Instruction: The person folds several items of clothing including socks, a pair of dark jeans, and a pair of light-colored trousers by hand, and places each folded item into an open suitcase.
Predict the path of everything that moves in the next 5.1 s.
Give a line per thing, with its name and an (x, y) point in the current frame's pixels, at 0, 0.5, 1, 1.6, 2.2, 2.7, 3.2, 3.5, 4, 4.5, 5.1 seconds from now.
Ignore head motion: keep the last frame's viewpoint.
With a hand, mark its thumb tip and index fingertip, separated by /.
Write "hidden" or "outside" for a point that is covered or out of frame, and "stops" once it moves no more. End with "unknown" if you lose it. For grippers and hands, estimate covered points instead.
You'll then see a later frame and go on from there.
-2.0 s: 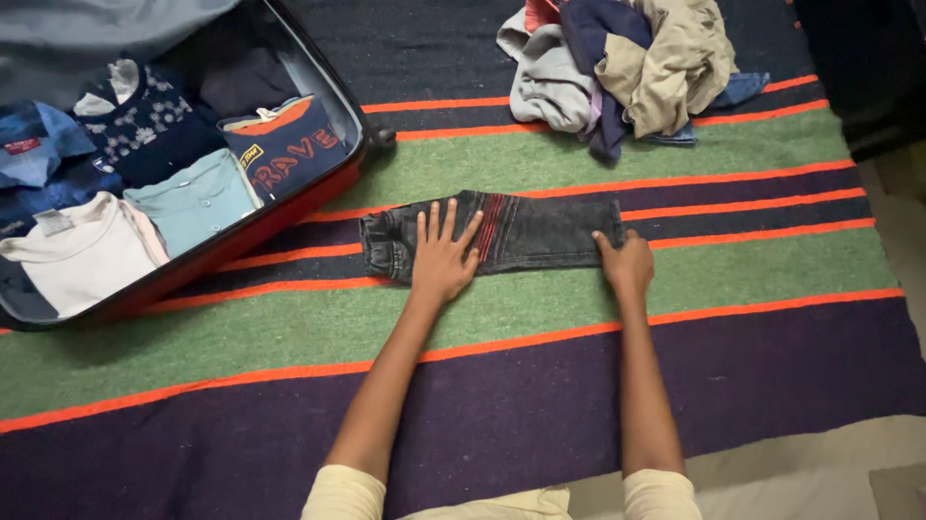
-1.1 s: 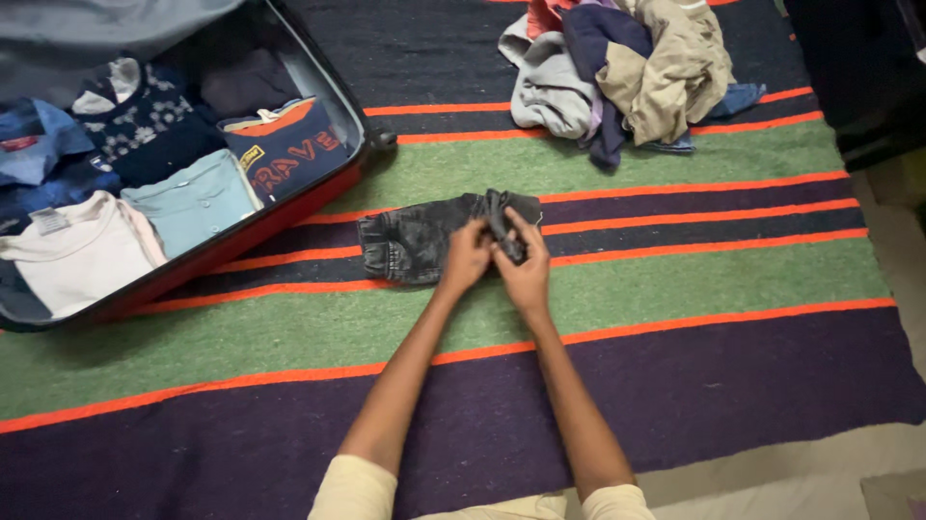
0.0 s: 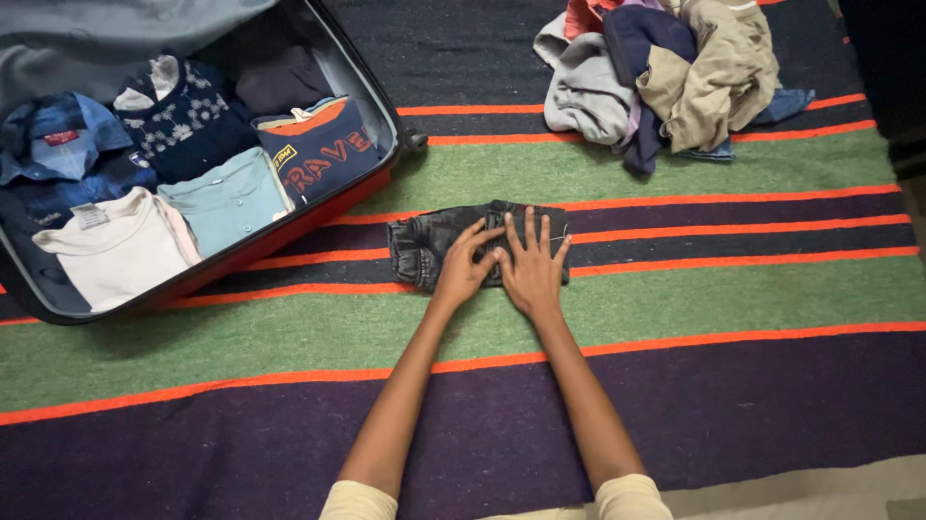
dark grey jeans: (477, 243) (481, 247) (508, 238) (530, 239) (538, 236) (499, 279) (421, 263) (390, 180) (284, 73) (286, 70) (272, 68)
left hand: (501, 252)/(499, 225) (425, 261)/(373, 250) (509, 263)/(472, 234) (554, 305)/(562, 264) (542, 295)/(548, 276) (455, 247)/(460, 227) (382, 268)/(388, 251) (345, 241)/(348, 223) (369, 251)/(345, 217) (366, 252)/(344, 219) (363, 256)/(339, 220)
right hand: (499, 250)/(509, 214) (486, 265)/(506, 230) (508, 263)/(507, 241) (560, 246)/(578, 240) (563, 248)/(567, 242) (537, 266)/(528, 252) (468, 266)/(452, 254) (416, 182)/(418, 144) (304, 57)/(301, 61) (297, 61)/(300, 43) (219, 91)/(217, 30)

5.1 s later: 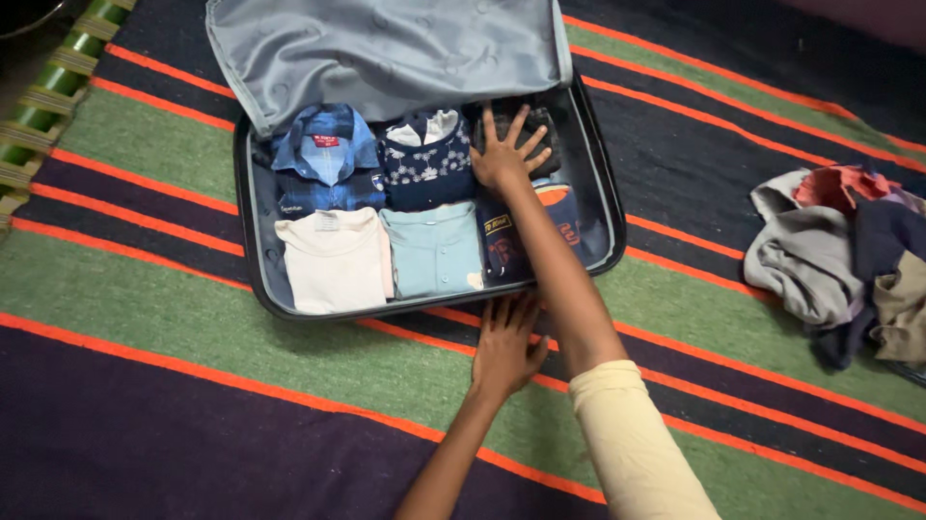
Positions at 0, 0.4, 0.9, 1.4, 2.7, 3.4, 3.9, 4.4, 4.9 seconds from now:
beige trousers: (903, 311) (903, 311) (903, 311) (903, 311) outside (735, 320) (782, 354) (765, 384) outside
left hand: (546, 341)/(534, 299) (550, 339)/(540, 297) (553, 334)/(542, 293) (641, 346)/(647, 327) (898, 325)/(890, 314) (613, 305)/(610, 307) (768, 378)/(752, 331) (791, 336)/(769, 314) (911, 319)/(916, 272)
right hand: (464, 147)/(486, 99) (478, 166)/(493, 117) (623, 351)/(633, 323) (756, 422)/(794, 397) (771, 423)/(811, 401) (823, 430)/(870, 428) (733, 433)/(747, 411) (690, 468)/(674, 447) (750, 425)/(813, 411)

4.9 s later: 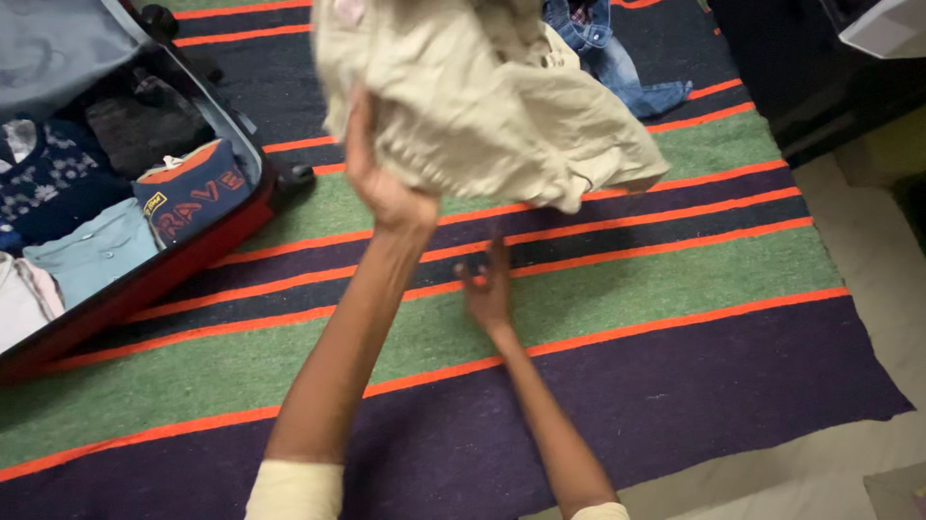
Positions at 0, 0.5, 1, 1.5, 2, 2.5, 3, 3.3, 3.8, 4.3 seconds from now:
beige trousers: (470, 101) (456, 213) (444, 248) (446, 245) (449, 246) (449, 243) (452, 217) (467, 239) (469, 254) (473, 262)
left hand: (364, 114)/(378, 76) (349, 277)/(330, 264) (351, 260)/(339, 236) (395, 247)/(367, 209) (393, 246)/(363, 209) (351, 196)/(340, 158) (330, 159)/(331, 146) (333, 226)/(331, 216) (330, 274)/(342, 253) (338, 285)/(349, 269)
right hand: (457, 266)/(496, 230) (568, 239)/(554, 233) (632, 248)/(690, 273) (553, 195)/(559, 178) (619, 222)/(614, 208) (579, 173)/(579, 140) (625, 155)/(626, 144) (639, 211)/(635, 203) (616, 298)/(612, 283) (629, 300)/(627, 284)

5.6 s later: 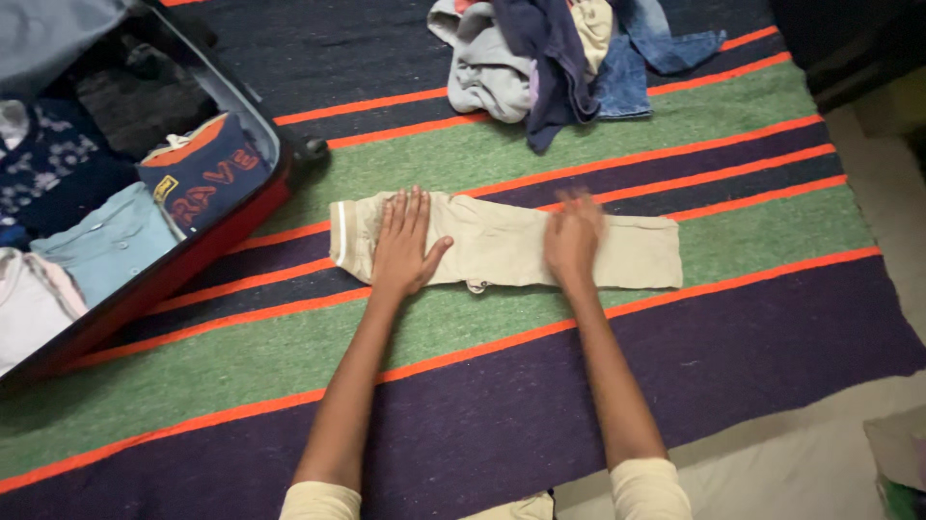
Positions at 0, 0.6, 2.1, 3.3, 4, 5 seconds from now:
left hand: (450, 238)/(422, 192) (446, 234)/(419, 189) (521, 257)/(509, 206) (576, 255)/(564, 218) (604, 278)/(590, 224) (537, 255)/(536, 220)
right hand: (552, 213)/(564, 193) (460, 186)/(477, 196) (639, 225)/(667, 209) (663, 241)/(681, 238) (675, 243)/(675, 210) (688, 243)/(685, 211)

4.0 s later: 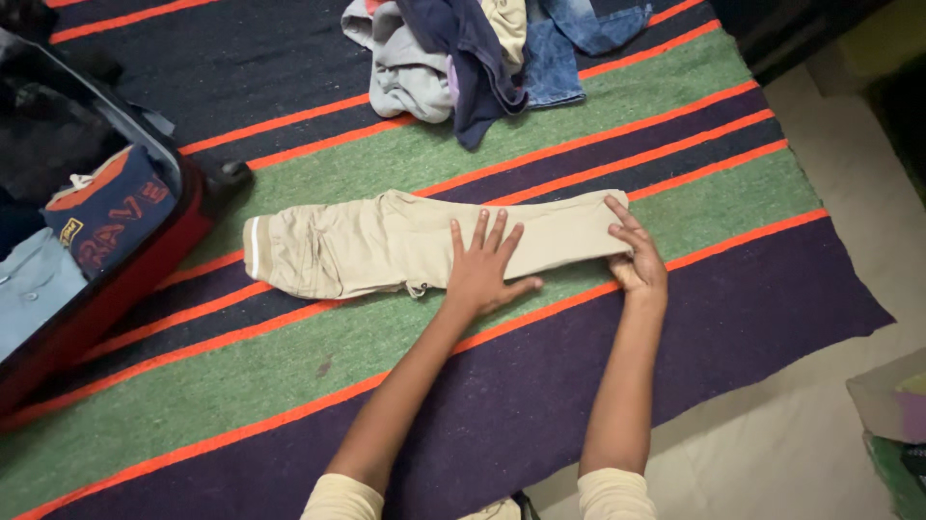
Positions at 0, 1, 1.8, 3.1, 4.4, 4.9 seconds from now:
beige trousers: (434, 243) (443, 244) (348, 259) (350, 262) (337, 256) (291, 247)
left hand: (535, 280)/(517, 225) (466, 262)/(463, 226) (322, 247)/(331, 236) (293, 277)/(302, 254) (367, 275)/(366, 236) (264, 248)/(266, 228)
right hand: (607, 235)/(606, 200) (622, 233)/(619, 200) (399, 257)/(402, 201) (359, 262)/(383, 216) (386, 270)/(404, 246) (256, 299)/(267, 266)

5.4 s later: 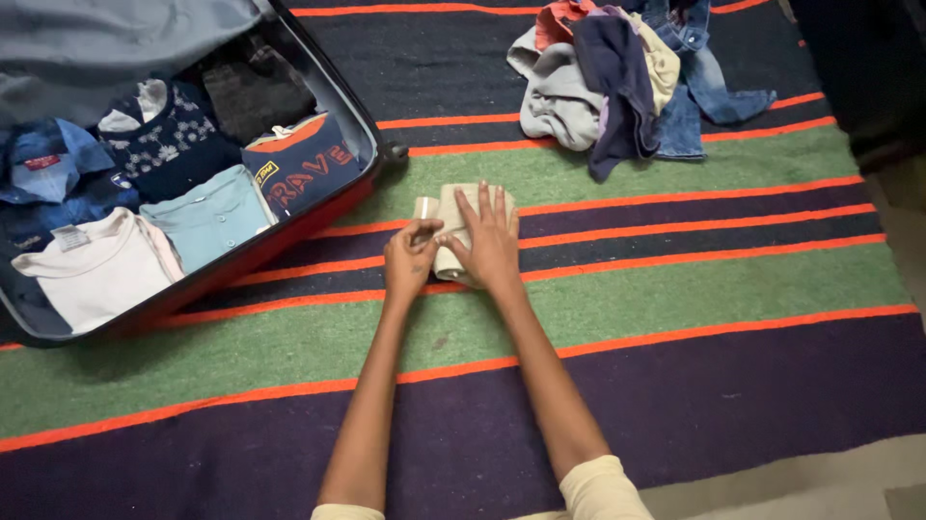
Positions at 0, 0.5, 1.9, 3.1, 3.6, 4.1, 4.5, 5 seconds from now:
beige trousers: (466, 228) (469, 237) (439, 263) (311, 192) (341, 115) (324, 139) (273, 96) (256, 79)
left hand: (439, 238)/(438, 224) (440, 235)/(438, 226) (395, 256)/(425, 249) (255, 287)/(220, 251) (281, 264)/(264, 246) (276, 272)/(265, 270) (285, 269)/(259, 264) (284, 266)/(255, 260)
right hand: (449, 231)/(463, 189) (439, 234)/(460, 196) (472, 320)/(445, 299) (340, 184)/(346, 151) (375, 103)/(362, 97) (343, 108)/(330, 114) (289, 77)/(286, 53) (283, 58)/(272, 41)

